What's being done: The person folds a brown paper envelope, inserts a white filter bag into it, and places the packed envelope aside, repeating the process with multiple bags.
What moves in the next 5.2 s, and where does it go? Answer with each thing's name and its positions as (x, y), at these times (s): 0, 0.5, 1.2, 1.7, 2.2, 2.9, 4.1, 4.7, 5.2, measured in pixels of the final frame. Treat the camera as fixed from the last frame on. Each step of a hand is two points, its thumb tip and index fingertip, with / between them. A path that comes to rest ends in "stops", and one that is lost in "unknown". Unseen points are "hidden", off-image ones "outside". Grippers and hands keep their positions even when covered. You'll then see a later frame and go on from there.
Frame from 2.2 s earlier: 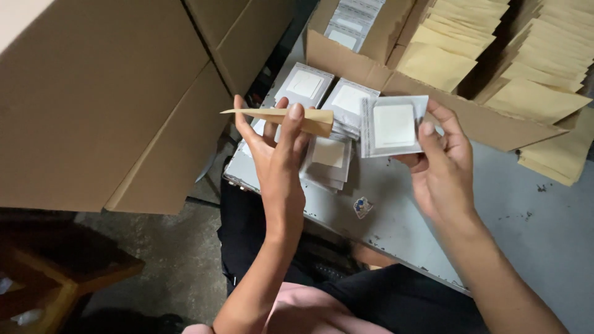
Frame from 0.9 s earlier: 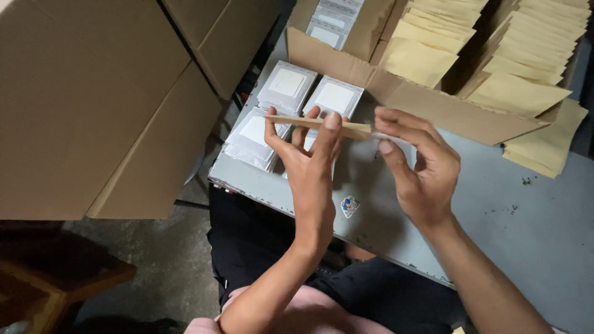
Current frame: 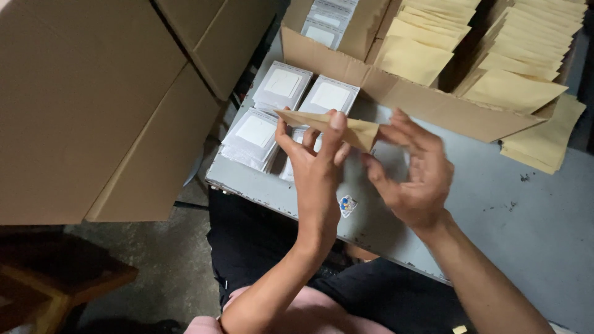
brown paper envelope: (329, 127) (423, 110) (372, 161) (352, 133) (354, 130) (431, 108) (427, 62) (433, 57) (433, 57)
left hand: (334, 118)/(288, 107) (377, 132)/(347, 167) (363, 136)/(366, 145) (321, 110)/(334, 116) (329, 98)/(340, 108) (437, 94)/(446, 79) (416, 63)/(438, 25) (460, 96)/(470, 96) (460, 109)/(473, 95)
right hand: (367, 159)/(402, 123) (447, 113)/(452, 91) (391, 134)/(393, 140) (364, 167)/(365, 163) (380, 152)/(379, 159) (489, 95)/(493, 82) (478, 74)/(488, 45) outside (546, 174)/(555, 132)

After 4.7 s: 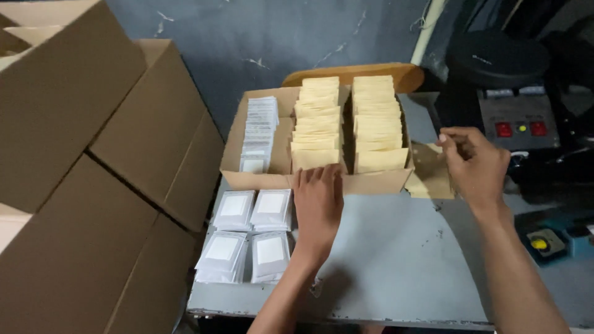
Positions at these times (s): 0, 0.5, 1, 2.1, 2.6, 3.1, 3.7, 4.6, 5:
brown paper envelope: (430, 171) (427, 167) (428, 168) (365, 173) (361, 174) (362, 177) (363, 178) (364, 179) (370, 175)
left hand: (334, 177)/(341, 174) (343, 182)/(345, 172) (349, 185)/(344, 171) (350, 179)/(343, 173) (341, 179)/(338, 182) (338, 183)/(338, 186) (337, 183)/(337, 184) (338, 183)/(337, 184) (342, 178)/(340, 178)
right hand: (442, 138)/(445, 131) (432, 200)/(422, 171) (434, 179)/(425, 175) (384, 177)/(388, 155) (390, 171)/(392, 158) (393, 171)/(404, 153) (390, 173)/(401, 163) (388, 174)/(399, 163) (390, 168)/(392, 178)

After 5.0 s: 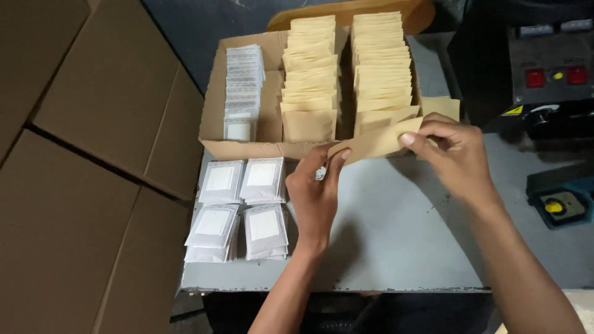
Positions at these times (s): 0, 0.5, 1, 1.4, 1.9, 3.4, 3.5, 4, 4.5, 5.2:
brown paper envelope: (375, 142) (377, 141) (378, 135) (380, 140) (377, 150) (318, 165) (292, 171) (163, 210) (168, 209) (210, 199)
white filter bag: (265, 226) (265, 226) (265, 226) (265, 226) (265, 226) (265, 226) (265, 226) (265, 226) (261, 233) (321, 156)
left hand: (345, 154)/(343, 153) (344, 153)/(341, 161) (344, 152)/(339, 143) (351, 159)/(343, 147) (332, 149)/(334, 152) (334, 179)/(269, 138) (306, 182)/(247, 148) (154, 222)/(122, 208) (155, 218)/(127, 206) (196, 201)/(178, 197)
right hand: (402, 136)/(404, 149) (420, 131)/(417, 137) (414, 133)/(409, 139) (418, 142)/(401, 125) (415, 145)/(399, 133) (350, 213)/(351, 180) (356, 197)/(358, 181) (276, 254)/(269, 237) (260, 257)/(249, 253) (316, 167)/(316, 152)

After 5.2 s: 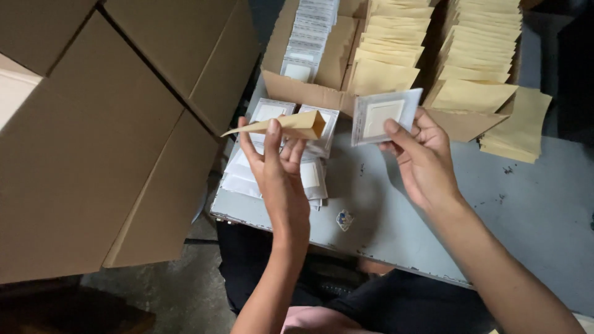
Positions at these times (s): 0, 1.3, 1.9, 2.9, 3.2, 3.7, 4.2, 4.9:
brown paper envelope: (277, 126) (324, 126) (337, 126) (399, 106) (336, 151) (345, 154) (369, 172) (382, 168)
white filter bag: (385, 118) (388, 135) (378, 135) hidden hidden hidden hidden hidden
left hand: (272, 121)/(239, 118) (337, 120)/(279, 116) (353, 119)/(295, 116) (358, 134)/(341, 109) (310, 137)/(320, 137) (319, 136)/(325, 137) (350, 141)/(352, 140) (376, 139)/(375, 147)
right hand: (389, 123)/(392, 108) (376, 138)/(387, 130) (383, 137)/(392, 122) (396, 137)/(399, 121) (353, 191)/(346, 171) (364, 160)/(356, 150) (422, 119)/(380, 116) (381, 147)/(389, 129)

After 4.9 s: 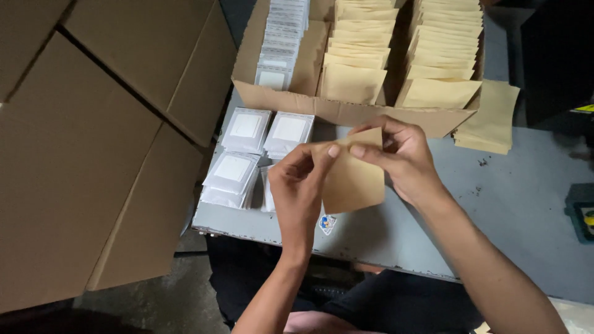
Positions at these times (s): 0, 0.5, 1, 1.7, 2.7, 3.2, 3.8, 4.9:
brown paper envelope: (351, 173) (348, 140) (321, 134) (344, 161) (350, 87) (350, 90) stops
left hand: (340, 146)/(341, 153) (343, 159)/(333, 148) (323, 169)/(298, 134) (343, 180)/(327, 166) (323, 77)/(318, 84) (321, 88)/(318, 83) (305, 120)/(317, 95) (247, 72)/(264, 60)
right hand: (349, 151)/(356, 133) (341, 143)/(348, 126) (332, 157)/(323, 141) (357, 143)/(374, 145) (376, 83)/(379, 64) (376, 97)/(373, 78) (452, 83)/(460, 122) (305, 78)/(305, 72)

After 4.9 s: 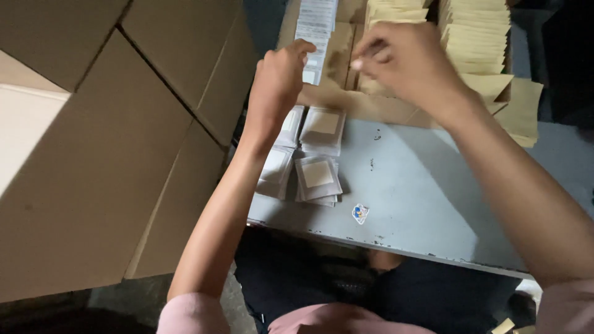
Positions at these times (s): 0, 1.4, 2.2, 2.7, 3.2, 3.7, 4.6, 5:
white filter bag: (309, 76) (294, 69) (297, 66) (288, 60) (355, 90) (434, 112) (428, 135) (423, 125)
left hand: (294, 62)/(309, 51) (269, 66)/(287, 56) (274, 70)/(286, 58) (276, 67)/(271, 37) (349, 66)/(317, 98) (431, 81)/(421, 98) (443, 115)/(434, 116) (441, 119)/(416, 106)
right hand: (355, 64)/(356, 59) (329, 70)/(314, 32) (330, 68)/(317, 57) (314, 43)/(297, 46) (375, 62)/(380, 59) (470, 84)/(459, 82) (426, 124)/(432, 124) (444, 106)/(444, 114)

